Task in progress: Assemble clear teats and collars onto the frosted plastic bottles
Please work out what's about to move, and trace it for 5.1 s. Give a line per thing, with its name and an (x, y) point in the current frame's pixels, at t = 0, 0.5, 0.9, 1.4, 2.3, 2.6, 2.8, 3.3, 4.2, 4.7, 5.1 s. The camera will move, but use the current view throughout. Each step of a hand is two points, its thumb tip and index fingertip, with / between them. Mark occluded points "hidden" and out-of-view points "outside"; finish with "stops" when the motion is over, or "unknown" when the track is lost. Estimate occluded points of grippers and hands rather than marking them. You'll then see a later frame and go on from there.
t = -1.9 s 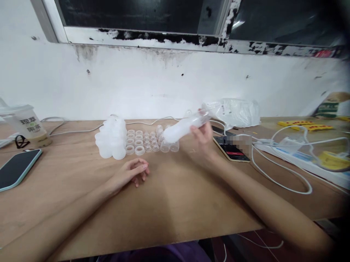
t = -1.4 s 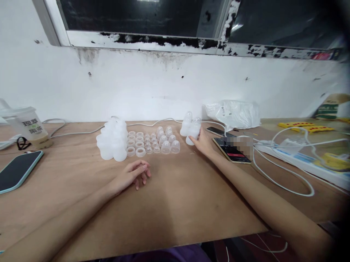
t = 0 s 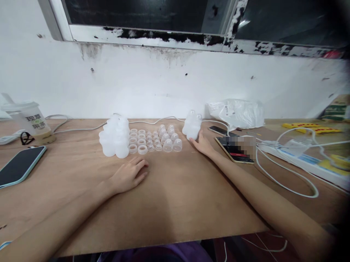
clear screw collar: (143, 149) (143, 149) (143, 149) (143, 149) (142, 154) (143, 154) (145, 153) (145, 155) (149, 159) (150, 160) (152, 160)
clear silicone teat: (151, 147) (151, 147) (151, 147) (151, 147) (155, 155) (158, 151) (158, 151) (156, 153) (152, 159) stops
left hand: (147, 172)/(149, 168) (147, 178)/(150, 160) (147, 178)/(150, 159) (149, 164)/(150, 151) (145, 159)/(142, 148) (146, 158)/(144, 149) (146, 160)/(144, 151) (146, 160)/(144, 152) (151, 164)/(147, 155) (151, 167)/(150, 156) (153, 165)/(153, 155)
right hand: (193, 137)/(201, 128) (154, 176)/(145, 164) (156, 174)/(147, 164) (150, 149)/(149, 140) (154, 159)/(152, 156) (156, 155)/(155, 148) (157, 154)/(154, 146) (155, 154)/(152, 148) (155, 158)/(148, 155) (155, 156)/(153, 154) (154, 156)/(150, 151)

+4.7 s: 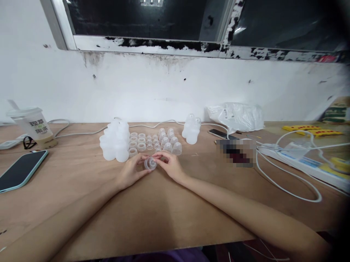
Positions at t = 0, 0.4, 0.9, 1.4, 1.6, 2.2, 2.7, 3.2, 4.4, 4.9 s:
left hand: (151, 170)/(150, 160) (153, 169)/(153, 159) (150, 164)/(150, 159) (147, 168)/(148, 166) (146, 167)/(146, 166) (147, 166)/(145, 165) (148, 163)/(145, 167) (148, 163)/(144, 168) (150, 169)/(146, 169) (147, 169)/(146, 170)
right hand: (155, 159)/(153, 158) (154, 160)/(150, 155) (151, 165)/(148, 157) (156, 168)/(148, 163) (155, 166)/(147, 162) (153, 164)/(151, 156) (152, 163)/(147, 158) (152, 163)/(149, 164) (152, 169)/(148, 164) (153, 167)/(150, 168)

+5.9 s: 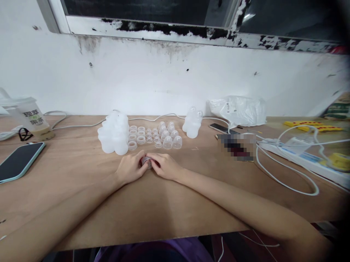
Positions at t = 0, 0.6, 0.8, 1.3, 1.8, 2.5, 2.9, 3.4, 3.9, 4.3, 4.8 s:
clear screw collar: (147, 162) (148, 163) (148, 162) (148, 159) (148, 159) (155, 149) (155, 149) (155, 149) (156, 143) (159, 144) (157, 153)
clear silicone teat: (147, 161) (148, 162) (148, 162) (148, 159) (148, 158) (155, 147) (156, 147) (156, 147) (159, 143) (162, 143) (162, 151)
frosted plastic bottle: (120, 142) (120, 142) (120, 142) (120, 142) (120, 142) (120, 142) (120, 139) (139, 149) (143, 150) (143, 150) (143, 157)
left hand: (148, 161)/(144, 163) (147, 161)/(144, 163) (147, 161)/(144, 163) (146, 162)/(144, 162) (145, 163)/(145, 162) (126, 140)/(120, 125) (127, 142)/(119, 127) (144, 158)/(140, 148) (147, 159)/(144, 148) (144, 157)/(142, 144) (145, 165)/(144, 152)
right hand: (152, 161)/(143, 156) (151, 160)/(144, 157) (151, 160)/(144, 157) (153, 160)/(146, 153) (153, 162)/(144, 153) (153, 149)/(151, 142) (154, 148)/(151, 142) (154, 149)/(151, 142) (159, 146)/(157, 137) (162, 145)/(163, 141) (159, 159)/(154, 147)

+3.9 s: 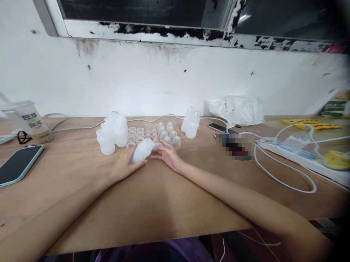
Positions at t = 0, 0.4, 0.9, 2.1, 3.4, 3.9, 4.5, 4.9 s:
clear screw collar: (155, 144) (158, 145) (156, 154) (156, 152) (157, 156) (156, 154) stops
clear silicone teat: (158, 143) (161, 144) (160, 152) (161, 151) (161, 155) (162, 154) (161, 153) (161, 150)
frosted plastic bottle: (142, 151) (142, 151) (142, 159) stops
right hand: (158, 146)/(155, 138) (160, 145)/(162, 142) (158, 160)/(153, 148) (155, 159)/(151, 147) (157, 152)/(157, 160) (156, 160)/(153, 152) (154, 157)/(154, 152) (154, 152)/(157, 152)

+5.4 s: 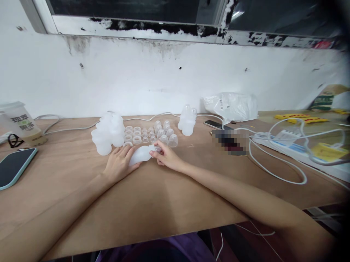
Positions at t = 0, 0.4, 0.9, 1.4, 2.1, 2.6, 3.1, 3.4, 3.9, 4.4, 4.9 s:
clear screw collar: (154, 151) (149, 144) (148, 143) (145, 139) (149, 144) (149, 144) (151, 146) (151, 147) (152, 150) (156, 150) (199, 123)
clear silicone teat: (158, 149) (155, 143) (154, 142) (150, 136) (154, 142) (154, 142) (157, 144) (157, 144) (158, 147) (163, 145) (200, 116)
frosted plastic bottle: (141, 155) (136, 151) (135, 150) (133, 148) (136, 152) (136, 151) (138, 154) (138, 155) (138, 163) (142, 164) (198, 136)
clear domed bottle cap: (173, 140) (173, 140) (178, 143) (160, 147) (158, 143) (156, 142) (157, 144) (156, 144) (158, 147) (163, 145) (200, 117)
left hand: (140, 161)/(138, 148) (139, 157)/(133, 145) (138, 156)/(132, 145) (137, 155)/(130, 146) (140, 158)/(133, 148) (139, 158)/(133, 148) (141, 160)/(134, 148) (141, 161)/(134, 150) (144, 162)/(144, 161) (145, 160)/(148, 165) (143, 164)/(146, 165)
right hand: (151, 153)/(152, 150) (174, 130)/(173, 131) (175, 142)/(176, 140) (164, 137)/(159, 146) (161, 139)/(159, 140) (161, 143)/(158, 138) (160, 144)/(158, 138) (157, 147)/(154, 139) (156, 156)/(153, 143) (156, 161)/(156, 140) (195, 126)/(197, 115)

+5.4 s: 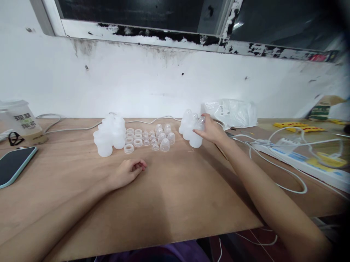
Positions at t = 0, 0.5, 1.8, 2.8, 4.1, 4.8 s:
clear screw collar: (129, 148) (129, 148) (129, 148) hidden (137, 154) (140, 156)
clear silicone teat: (155, 146) (155, 146) (155, 146) (155, 147) (154, 148) (144, 155)
right hand: (195, 130)/(202, 115) (195, 124)/(206, 108) (150, 174)/(144, 159) (154, 144)/(153, 144) (154, 152)/(155, 142) (150, 160)/(140, 154)

